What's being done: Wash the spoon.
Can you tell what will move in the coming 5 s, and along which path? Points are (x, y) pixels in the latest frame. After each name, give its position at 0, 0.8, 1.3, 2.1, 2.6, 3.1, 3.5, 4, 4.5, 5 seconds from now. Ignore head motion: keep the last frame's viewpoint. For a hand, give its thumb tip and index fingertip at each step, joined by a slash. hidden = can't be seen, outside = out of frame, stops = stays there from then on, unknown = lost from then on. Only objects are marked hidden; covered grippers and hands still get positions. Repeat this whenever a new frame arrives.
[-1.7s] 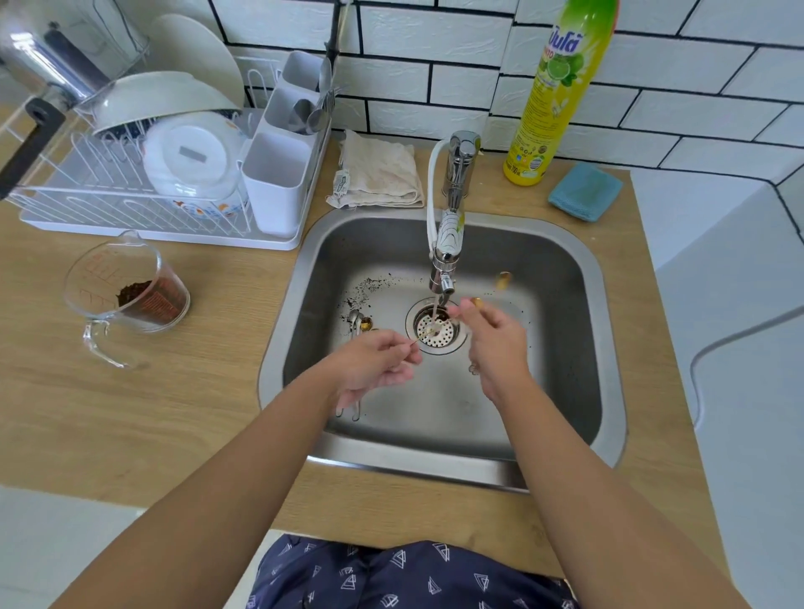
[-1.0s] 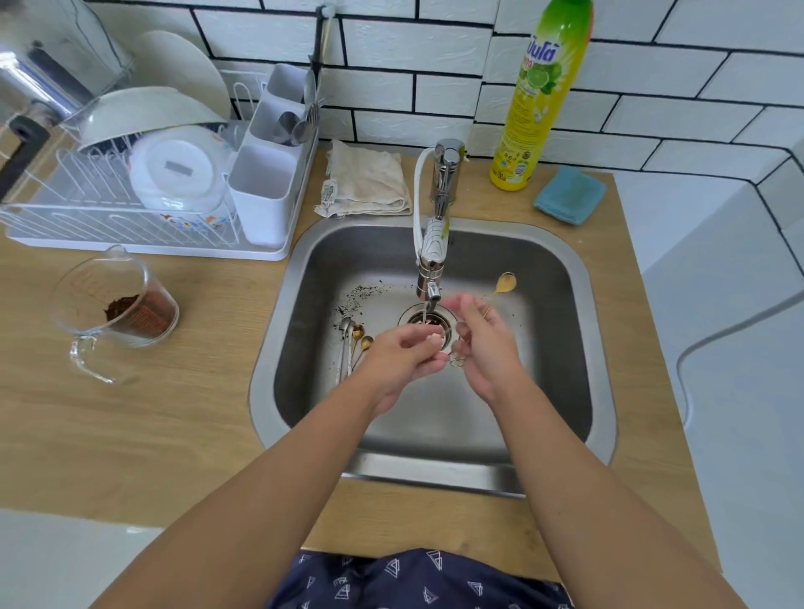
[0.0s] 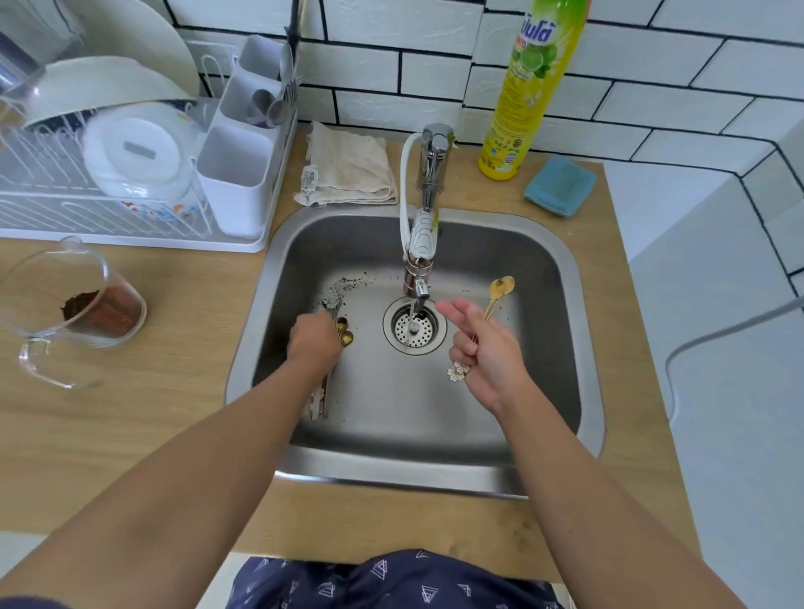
gold flower-handled spoon: (482, 326) (430, 321) (425, 320) (444, 320) (438, 322) (433, 323) (439, 322) (515, 322) (478, 317) (489, 313)
long silver spoon: (325, 367) (381, 397) (376, 398) (389, 411) (366, 431) (370, 406) (369, 408) (466, 336) (436, 361) (432, 349)
left hand: (326, 333)/(323, 334) (390, 343)/(396, 353) (389, 336)/(397, 347) (386, 357)/(391, 376) (372, 360)/(367, 374) (370, 361)/(373, 382) (372, 365)/(375, 382) (432, 318)/(431, 326) (432, 328)/(435, 342) (409, 329)/(410, 354)
right hand: (467, 309)/(451, 308) (409, 308)/(400, 318) (402, 317)/(393, 319) (415, 310)/(409, 309) (409, 313)/(398, 311) (404, 314)/(394, 326) (401, 317)/(398, 315) (497, 298)/(486, 304) (457, 301)/(442, 315) (462, 291)/(458, 307)

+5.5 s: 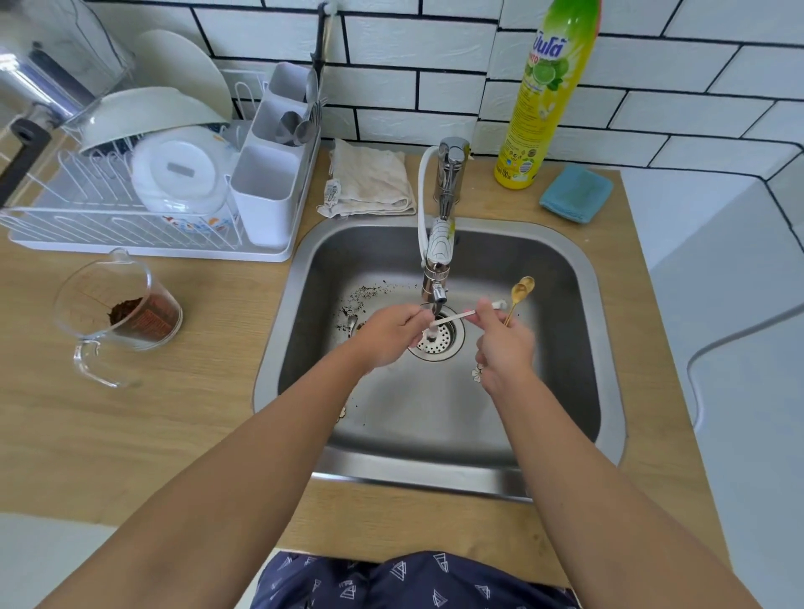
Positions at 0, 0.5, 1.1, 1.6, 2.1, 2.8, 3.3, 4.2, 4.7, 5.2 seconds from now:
gold flower-handled spoon: (504, 324) (466, 320) (444, 340) (460, 322) (435, 326) (447, 322) (518, 306) (478, 321) (503, 327) (495, 335)
long silver spoon: (437, 323) (398, 353) (405, 354) (396, 364) (381, 365) (382, 362) (458, 308) (459, 320) (505, 319) (498, 324)
left hand: (430, 313)/(430, 342) (400, 348)/(408, 365) (408, 357)/(403, 364) (400, 366)/(392, 375) (381, 376)/(372, 383) (383, 362)/(369, 385) (446, 302)/(453, 305) (433, 342)/(439, 357) (402, 344)/(389, 352) (335, 354)/(341, 348)
right hand: (482, 302)/(477, 318) (427, 309)/(425, 315) (406, 333)/(410, 338) (422, 315)/(428, 308) (416, 314)/(409, 302) (421, 313)/(413, 310) (498, 285)/(486, 292) (463, 298)/(450, 301) (496, 304)/(481, 309) (488, 306)/(475, 316)

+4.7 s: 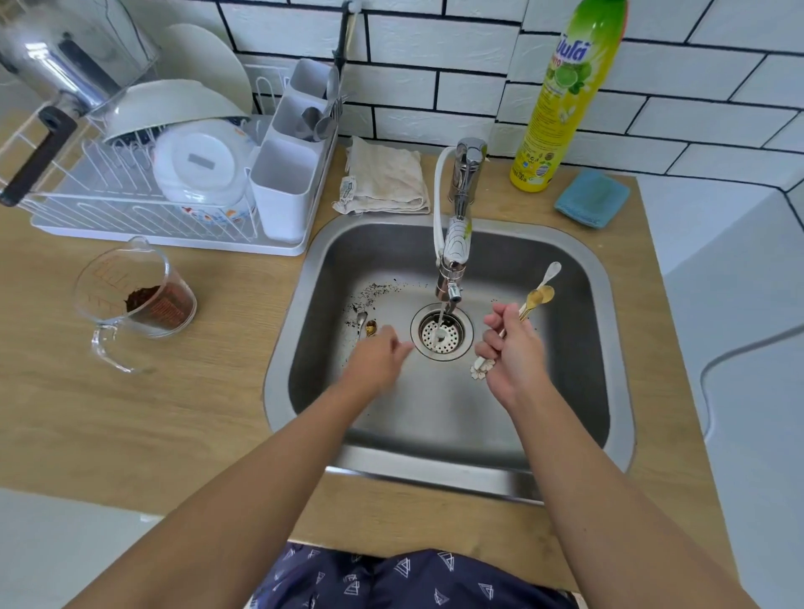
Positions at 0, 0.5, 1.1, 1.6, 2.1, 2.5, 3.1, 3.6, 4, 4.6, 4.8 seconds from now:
gold flower-handled spoon: (514, 329) (506, 337) (476, 342) (466, 321) (464, 323) (460, 325) (463, 328) (463, 330) (465, 332) (455, 336) (483, 325)
long silver spoon: (516, 321) (508, 326) (473, 337) (463, 321) (460, 321) (455, 325) (458, 326) (456, 328) (458, 326) (448, 334) (482, 312)
long silver spoon: (356, 348) (359, 349) (423, 366) (420, 381) (411, 373) (406, 379) (409, 381) (403, 377) (399, 371) (407, 359) (420, 351)
left hand: (411, 343)/(398, 350) (344, 350)/(350, 344) (429, 359)/(429, 361) (425, 371)/(430, 372) (424, 371)/(420, 366) (422, 371)/(415, 367) (425, 370)/(419, 367) (413, 355)/(424, 372) (405, 354)/(415, 373) (410, 348)/(422, 367) (414, 354)/(421, 369)
right hand: (507, 305)/(492, 310) (499, 308)/(486, 317) (440, 332)/(448, 329) (432, 314)/(434, 311) (427, 320)/(436, 317) (439, 310)/(427, 314) (443, 308)/(431, 317) (441, 313)/(427, 317) (445, 311)/(432, 319) (420, 328)/(417, 332) (451, 305)/(443, 308)

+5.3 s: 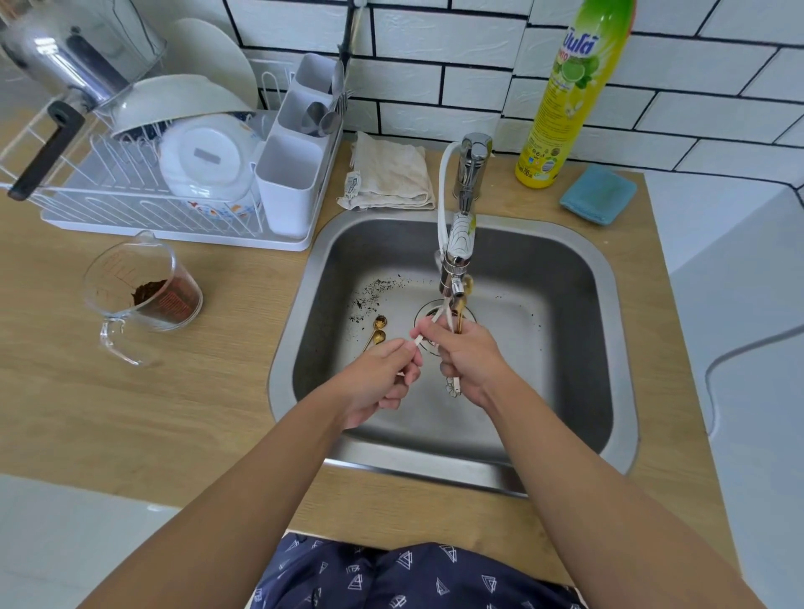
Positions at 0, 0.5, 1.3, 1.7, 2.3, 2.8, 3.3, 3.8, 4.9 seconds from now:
gold flower-handled spoon: (460, 329) (529, 326) (501, 308) (526, 320) (466, 334) (467, 324) (470, 327) (471, 325) (543, 301)
long silver spoon: (450, 324) (532, 313) (497, 298) (526, 306) (461, 326) (459, 316) (465, 315) (466, 312) (539, 293)
long silver spoon: (410, 350) (473, 312) (449, 313) (472, 304) (408, 344) (398, 356) (397, 359) (405, 348) (480, 302)
left hand: (413, 344)/(420, 362) (449, 320)/(456, 324) (460, 298)/(452, 323) (455, 303)/(461, 330) (406, 345)/(413, 361) (398, 359)/(403, 377) (396, 356)/(398, 377) (404, 342)/(415, 362) (447, 312)/(445, 331)
right hand: (418, 318)/(420, 333) (498, 296)/(498, 305) (462, 294)/(467, 293) (491, 288)/(497, 298) (428, 318)/(436, 314) (439, 306)/(429, 313) (445, 306)/(435, 309) (447, 302)/(432, 311) (515, 274)/(510, 287)

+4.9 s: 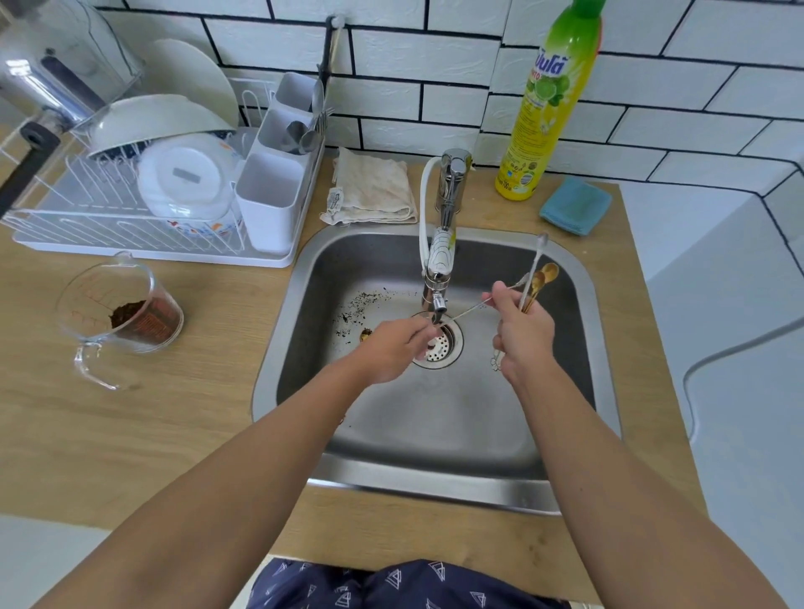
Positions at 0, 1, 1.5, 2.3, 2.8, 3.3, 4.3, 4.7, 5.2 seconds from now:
gold flower-handled spoon: (525, 311) (482, 330) (491, 339) (479, 345) (459, 327) (456, 330) (447, 337) (455, 341) (454, 336)
long silver spoon: (521, 304) (480, 326) (492, 324) (479, 330) (454, 320) (452, 322) (443, 332) (451, 334) (451, 328)
long silver spoon: (464, 314) (475, 329) (494, 329) (481, 334) (457, 321) (454, 323) (445, 333) (454, 335) (453, 329)
gold flower-handled spoon: (352, 371) (352, 371) (352, 371) (398, 357) (424, 356) (418, 357) (425, 359) (416, 363) (418, 359)
left hand: (431, 325)/(430, 344) (446, 367)/(449, 364) (374, 360)/(375, 361) (391, 351)/(393, 356) (418, 344)/(420, 346) (418, 347)/(421, 353) (409, 350)/(421, 356) (410, 351)/(418, 362) (405, 347)/(414, 363)
right hand: (497, 286)/(493, 298) (471, 306)/(456, 313) (482, 314)/(475, 316) (457, 316)/(455, 321) (421, 317)/(424, 320) (430, 319)/(420, 317) (423, 322)/(413, 321) (423, 317)/(419, 332) (423, 324)/(416, 326)

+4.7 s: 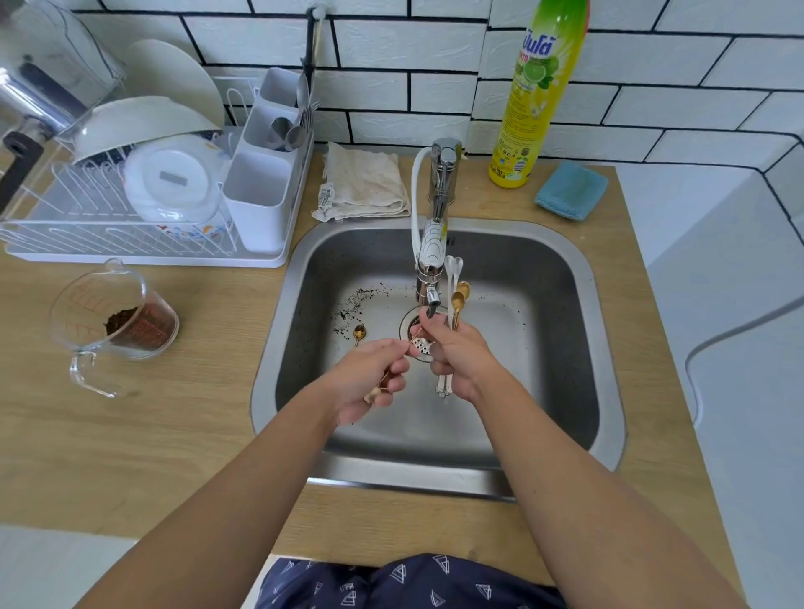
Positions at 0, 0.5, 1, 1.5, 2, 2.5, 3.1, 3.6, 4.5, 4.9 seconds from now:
gold flower-handled spoon: (452, 334) (452, 329) (452, 333) (449, 328) (525, 335) (522, 336) (524, 325) (458, 349) (455, 338) (472, 329)
long silver spoon: (448, 326) (448, 320) (446, 322) (444, 322) (522, 325) (520, 325) (522, 314) (455, 340) (451, 328) (471, 319)
long silver spoon: (451, 328) (450, 321) (449, 323) (447, 323) (526, 326) (524, 327) (527, 315) (458, 340) (455, 329) (475, 320)
gold flower-handled spoon: (396, 362) (400, 356) (395, 359) (403, 357) (463, 318) (464, 322) (470, 313) (413, 342) (407, 350) (423, 328)
left hand: (407, 346)/(416, 356) (402, 342)/(411, 357) (407, 344)/(410, 351) (406, 344)/(416, 360) (437, 304)/(444, 312) (425, 318)/(435, 324) (440, 317)/(436, 323) (400, 341)/(396, 344) (405, 347)/(401, 355) (405, 356)/(406, 364)
right hand: (419, 311)/(416, 326) (420, 318)/(413, 321) (414, 320)/(417, 326) (427, 309)/(416, 318) (506, 318)/(498, 320) (503, 313)/(496, 318) (500, 301)/(501, 298) (419, 334)/(423, 333) (418, 319)/(413, 325) (441, 306)/(438, 315)

